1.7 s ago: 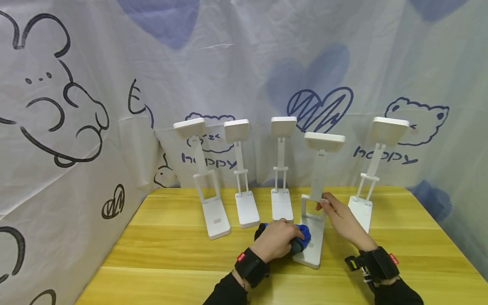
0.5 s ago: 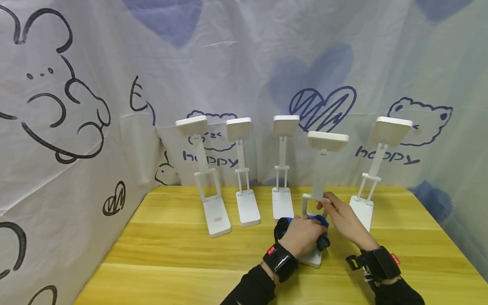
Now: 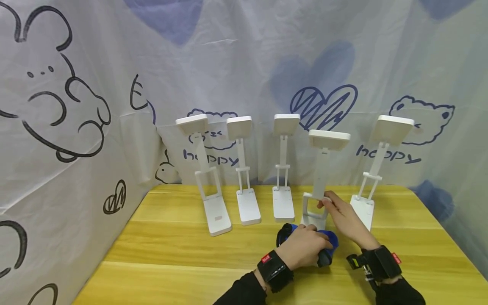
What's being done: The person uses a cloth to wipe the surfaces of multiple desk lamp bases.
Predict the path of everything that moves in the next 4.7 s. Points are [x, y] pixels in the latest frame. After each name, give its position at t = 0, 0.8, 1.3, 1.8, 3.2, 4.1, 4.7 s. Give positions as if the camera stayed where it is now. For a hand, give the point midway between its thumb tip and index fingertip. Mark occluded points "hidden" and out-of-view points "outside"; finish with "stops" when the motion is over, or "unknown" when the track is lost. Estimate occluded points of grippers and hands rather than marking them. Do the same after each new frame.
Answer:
blue and dark grey cloth: [325, 248] [306, 246] [310, 234] [314, 224] [310, 251] [314, 228] [320, 228]
left hand: [322, 248] [301, 244] [301, 233] [306, 224] [302, 248] [306, 229] [315, 230]

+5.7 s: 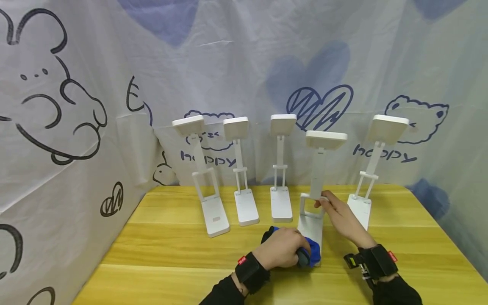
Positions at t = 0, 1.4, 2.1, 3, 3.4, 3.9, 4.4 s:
blue and dark grey cloth: [308, 252] [312, 226] [317, 242] [294, 250] [282, 246] [273, 242] [271, 241]
left hand: [300, 249] [306, 228] [310, 243] [290, 248] [278, 243] [269, 239] [266, 236]
right hand: [313, 197] [313, 197] [313, 197] [313, 197] [314, 193] [320, 203] [300, 229]

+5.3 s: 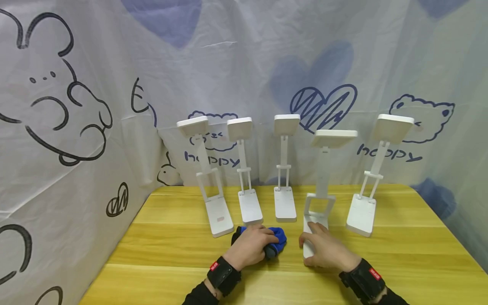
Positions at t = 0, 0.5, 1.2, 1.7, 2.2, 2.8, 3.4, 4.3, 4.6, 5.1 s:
white desk lamp with wide stem: [321, 193] [324, 188] [324, 176] [325, 170] [326, 166] stops
right hand: [297, 250] [299, 242] [299, 227] [298, 218] [298, 212] [311, 206] [336, 198] [367, 182] stops

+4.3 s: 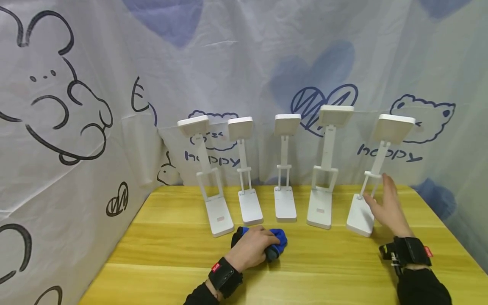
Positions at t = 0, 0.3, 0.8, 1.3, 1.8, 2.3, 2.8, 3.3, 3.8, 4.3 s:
blue and dark grey cloth: [276, 242] [276, 242] [276, 242] [276, 242] [276, 243] [301, 244] [328, 241] [340, 239] [359, 242] [363, 256]
white desk lamp with slim stem: [374, 173] [374, 173] [372, 181] [368, 192] [366, 202] [362, 204] stops
left hand: [272, 240] [273, 240] [272, 240] [272, 241] [273, 241] [295, 239] [319, 237] [333, 239] [350, 244] [353, 257]
right hand: [367, 182] [367, 180] [365, 183] [357, 194] [346, 206] [340, 210] stops

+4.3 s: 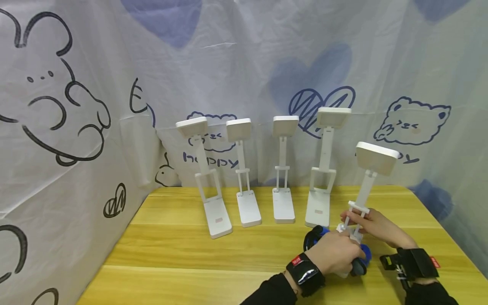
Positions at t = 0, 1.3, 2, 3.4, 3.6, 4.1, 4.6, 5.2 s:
blue and dark grey cloth: [361, 257] [339, 243] [357, 247] [335, 257] [336, 250] [342, 240] [355, 247] [351, 264]
left hand: [351, 258] [330, 243] [352, 247] [327, 255] [327, 250] [334, 240] [347, 247] [341, 261]

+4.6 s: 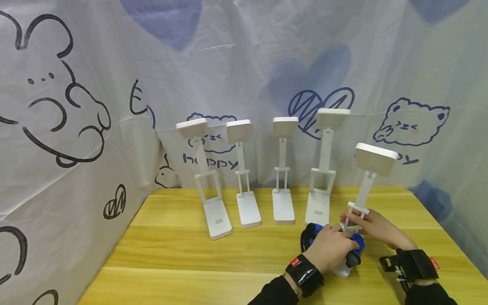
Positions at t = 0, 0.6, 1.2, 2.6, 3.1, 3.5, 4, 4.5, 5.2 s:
blue and dark grey cloth: [355, 247] [351, 264] [334, 262] [353, 244] [355, 262] [345, 267] [336, 247] [347, 242] [358, 261]
left hand: [347, 248] [341, 262] [324, 256] [343, 244] [346, 258] [334, 260] [327, 246] [338, 243] [348, 260]

